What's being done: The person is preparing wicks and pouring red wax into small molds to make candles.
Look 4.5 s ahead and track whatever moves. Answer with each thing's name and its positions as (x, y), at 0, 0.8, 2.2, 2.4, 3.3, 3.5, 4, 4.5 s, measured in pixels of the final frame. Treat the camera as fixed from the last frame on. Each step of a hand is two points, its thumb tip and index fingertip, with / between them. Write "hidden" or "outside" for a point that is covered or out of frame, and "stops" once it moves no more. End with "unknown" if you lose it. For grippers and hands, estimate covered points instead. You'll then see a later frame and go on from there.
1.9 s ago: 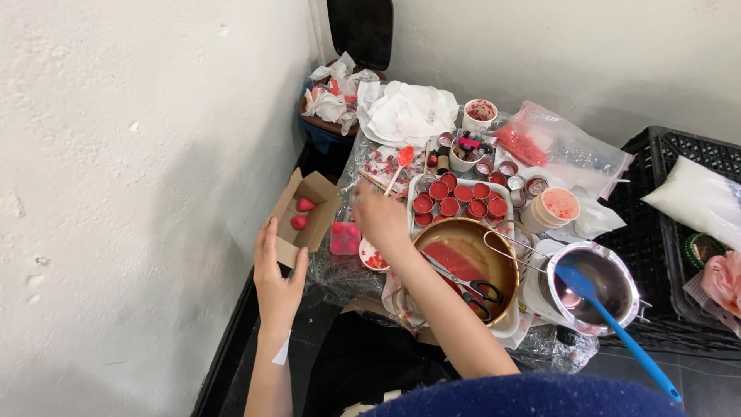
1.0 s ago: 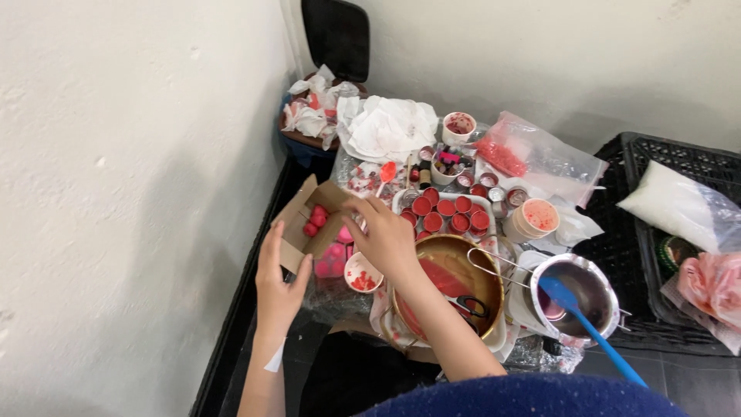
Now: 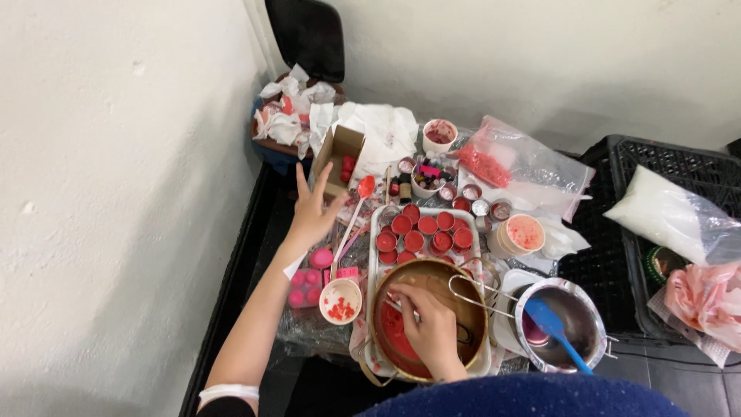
pink four-cavity silicone mold: (304, 287) (305, 285) (301, 287) (299, 285) (295, 275) (331, 281) (423, 298) (433, 295)
blue silicone spatula: (564, 341) (564, 341) (564, 341) (564, 341) (600, 351) (599, 349) (610, 353) (618, 360)
left hand: (345, 198)/(327, 163) (319, 264)/(322, 240) (306, 305)/(299, 260) (306, 302)/(291, 264) (307, 288)/(284, 249) (343, 296)/(328, 254) (420, 315)/(423, 271) (431, 317)/(434, 266)
right hand: (401, 298)/(394, 286) (410, 317)/(403, 304) (430, 339)/(427, 326) (500, 360)/(506, 357) (635, 368)/(625, 358) (633, 364)/(642, 357) (644, 369)/(655, 367) (660, 387)/(654, 380)

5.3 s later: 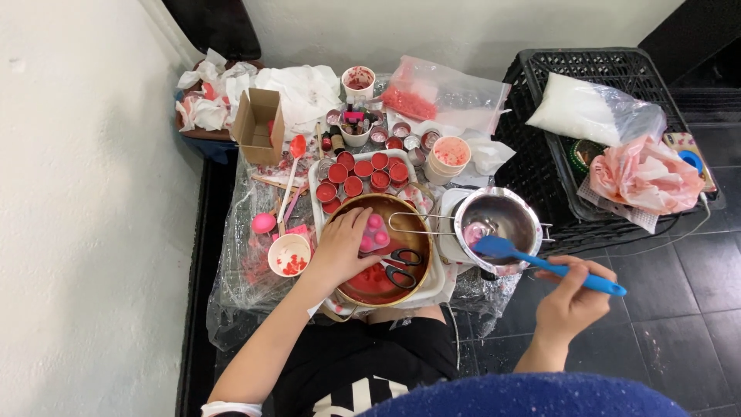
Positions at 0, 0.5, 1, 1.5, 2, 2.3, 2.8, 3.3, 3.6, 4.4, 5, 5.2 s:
blue silicone spatula: (548, 265) (551, 261) (543, 256) (536, 253) (496, 259) (440, 243) (357, 261) (322, 235) (323, 161) (271, 147) (276, 156) (276, 156)
steel melting pot with wire handle: (497, 229) (497, 229) (494, 228) (494, 234) (439, 226) (372, 226) (287, 220) (254, 213) (238, 189) (224, 182) (240, 190) (255, 195)
left hand: (380, 261)/(369, 209) (418, 252)/(416, 198) (426, 262)/(425, 233) (450, 276)/(456, 265) (397, 285)/(396, 272) (342, 296)/(345, 281) (277, 294)/(276, 266) (254, 287)/(255, 267) (241, 265)/(240, 248) (234, 253)/(231, 238) (243, 263)/(240, 247) (256, 270)/(254, 250)
right hand: (581, 261)/(576, 261) (574, 259)/(570, 258) (567, 254)/(566, 258) (563, 255)/(562, 255) (525, 252)/(524, 249) (464, 253)/(469, 243) (389, 277)/(393, 269) (371, 248)/(368, 240) (394, 174)/(388, 168) (313, 195)/(295, 186) (382, 252)/(367, 206) (372, 253)/(361, 200)

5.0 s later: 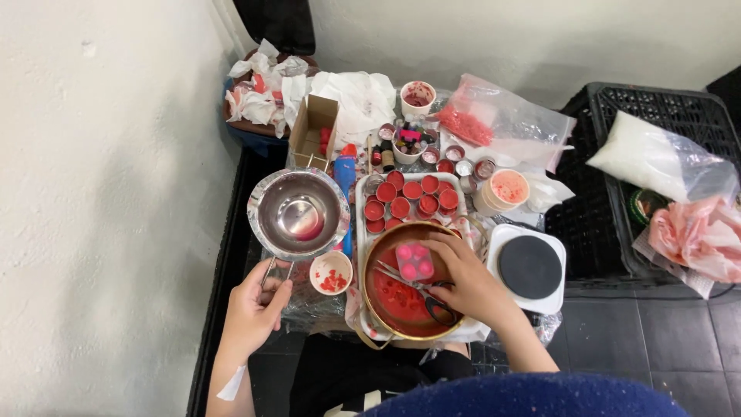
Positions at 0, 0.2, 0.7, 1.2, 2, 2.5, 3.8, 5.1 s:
steel melting pot with wire handle: (299, 213) (314, 220) (362, 230) (381, 235) (393, 240) (399, 243) (408, 248) (416, 248)
left hand: (290, 285)/(288, 266) (303, 294)/(302, 272) (334, 308)/(328, 262) (349, 308)/(350, 271) (352, 305)/(350, 272) (355, 305)/(354, 273) (357, 304)/(361, 279) (359, 302)/(366, 283)
right hand: (431, 294)/(422, 245) (419, 292)/(417, 236) (411, 289)/(428, 241) (399, 292)/(427, 244) (397, 290)/(425, 244) (398, 287)/(433, 242) (401, 284)/(435, 241) (401, 280)/(434, 239)

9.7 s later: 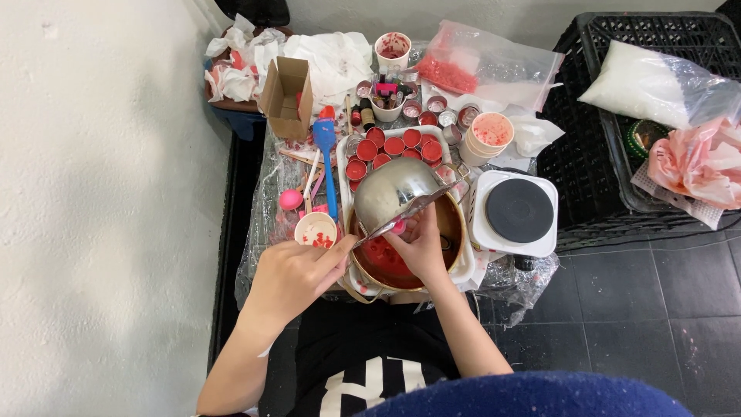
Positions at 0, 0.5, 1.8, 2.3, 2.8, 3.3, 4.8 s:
pink four-cavity silicone mold: (398, 226) (398, 219) (409, 202) (408, 203) (405, 213) (404, 212) (394, 206)
steel melting pot with wire handle: (397, 197) (382, 189) (334, 181) (362, 202) (384, 215) (383, 215) (359, 169)
left hand: (342, 256)/(350, 239) (329, 251)/(336, 230) (313, 249)/(301, 217) (333, 264)/(326, 230) (349, 274)/(343, 242) (350, 274)/(344, 242) (323, 240)/(318, 212)
right hand: (385, 232)/(414, 190) (381, 231)/(415, 185) (400, 225)/(442, 171) (402, 227)/(439, 168) (404, 237)/(415, 180) (404, 236)/(419, 178) (384, 224)/(423, 174)

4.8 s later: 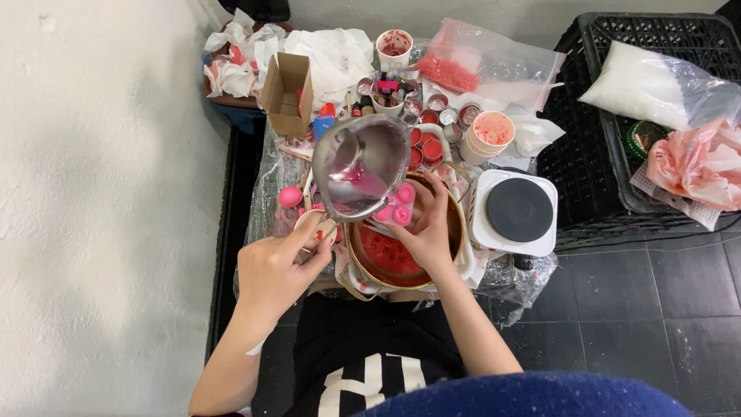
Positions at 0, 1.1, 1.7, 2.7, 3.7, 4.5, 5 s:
steel melting pot with wire handle: (361, 167) (388, 173) (396, 176) (403, 178) (403, 178) (391, 173) (371, 170)
left hand: (324, 238)/(320, 210) (341, 237)/(347, 216) (348, 242)/(355, 224) (351, 247)/(361, 223) (352, 247)/(362, 224) (343, 240)/(350, 220) (334, 236)/(334, 219)

